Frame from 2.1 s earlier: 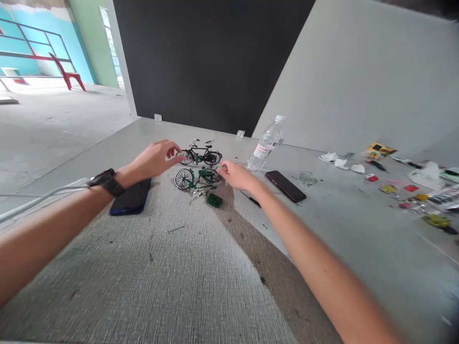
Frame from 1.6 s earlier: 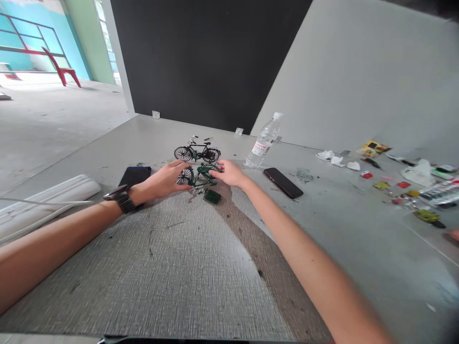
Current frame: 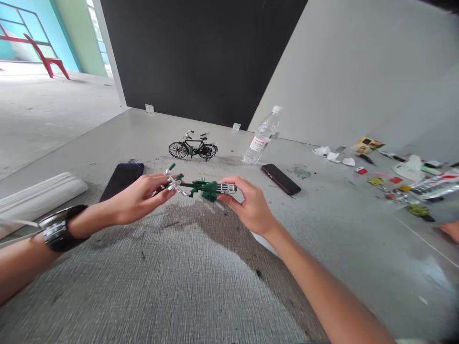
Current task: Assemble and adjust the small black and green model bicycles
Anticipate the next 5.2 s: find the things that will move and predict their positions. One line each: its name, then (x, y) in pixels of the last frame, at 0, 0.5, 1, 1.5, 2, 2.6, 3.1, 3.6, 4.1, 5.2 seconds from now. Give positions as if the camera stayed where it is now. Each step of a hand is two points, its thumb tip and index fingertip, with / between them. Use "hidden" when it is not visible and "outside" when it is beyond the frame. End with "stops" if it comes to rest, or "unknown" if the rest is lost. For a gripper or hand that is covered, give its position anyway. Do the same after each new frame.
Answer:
left hand: (176, 189)/(174, 197) (175, 182)/(173, 203) (177, 181)/(187, 208) (178, 179)/(185, 204) (178, 196)/(182, 192) (177, 204)/(184, 197) (172, 198)/(175, 198) (169, 198)/(173, 199) (170, 196)/(175, 196) (173, 200)/(174, 203)
right hand: (219, 195)/(218, 186) (216, 197)/(216, 184) (216, 198)/(215, 186) (217, 196)/(219, 188) (222, 192)/(225, 186) (220, 194)/(223, 187) (212, 201)/(217, 193) (207, 207)/(212, 192) (188, 227)/(188, 222) (187, 216)/(180, 217)

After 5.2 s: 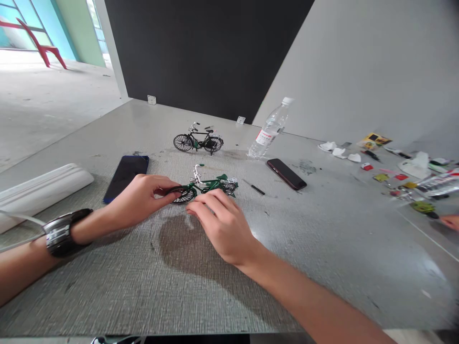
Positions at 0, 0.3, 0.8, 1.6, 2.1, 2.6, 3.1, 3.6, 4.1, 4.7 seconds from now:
left hand: (181, 193)/(181, 196) (182, 193)/(179, 200) (182, 195)/(181, 199) (182, 198)/(185, 198) (182, 198)/(186, 196) (182, 197)/(185, 196) (184, 199)/(184, 200) (185, 205)/(186, 210) (186, 208)/(189, 211) (188, 208)/(190, 211)
right hand: (196, 210)/(188, 210) (196, 206)/(190, 208) (194, 205)/(191, 203) (197, 201)/(194, 202) (208, 207)/(201, 209) (207, 220)/(205, 223) (205, 221)/(207, 223) (191, 210)/(193, 211) stops

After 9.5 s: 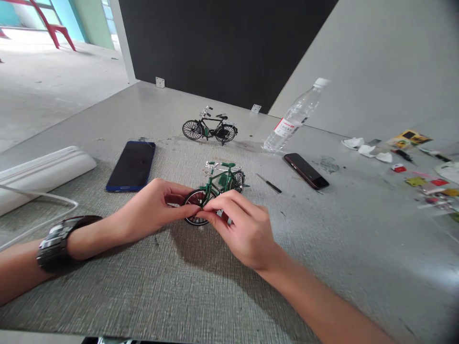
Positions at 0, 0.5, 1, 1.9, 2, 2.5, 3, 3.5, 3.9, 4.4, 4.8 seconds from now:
right hand: (203, 211)/(207, 211) (200, 213)/(206, 213) (212, 214)/(205, 211) (216, 212)/(207, 209) (214, 212)/(206, 210) (218, 213)/(204, 207) (216, 213)/(205, 204) (212, 215)/(202, 202) (215, 214)/(203, 203) (212, 211)/(202, 205) (218, 211)/(206, 207)

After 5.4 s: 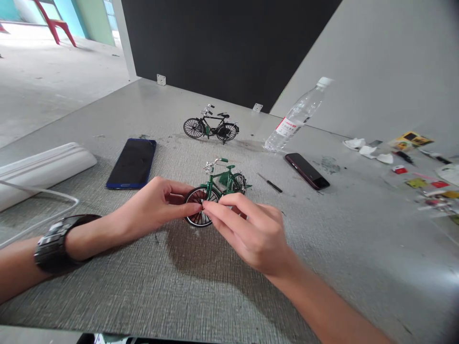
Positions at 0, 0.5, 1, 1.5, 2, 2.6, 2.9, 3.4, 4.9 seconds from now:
left hand: (206, 208)/(206, 213) (206, 209)/(205, 217) (207, 209)/(208, 215) (208, 209)/(211, 214) (208, 210)/(212, 212) (208, 210)/(206, 217) (208, 211)/(211, 214) stops
right hand: (217, 210)/(207, 204) (215, 212)/(208, 207) (216, 211)/(208, 207) (216, 213)/(208, 209) (214, 213)/(208, 209) (212, 213)/(207, 210) stops

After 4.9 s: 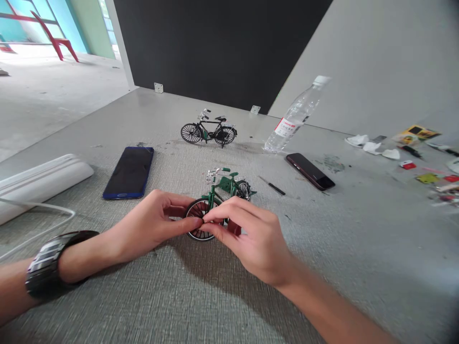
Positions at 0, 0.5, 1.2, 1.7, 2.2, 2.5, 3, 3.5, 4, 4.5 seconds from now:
right hand: (208, 225)/(203, 221) (214, 223)/(201, 217) (215, 221)/(204, 219) (215, 221)/(201, 220) (209, 222)/(203, 222) (211, 222)/(200, 218) (212, 220)/(202, 219) (212, 219)/(205, 218) (219, 222)/(207, 218) (215, 220)/(209, 214)

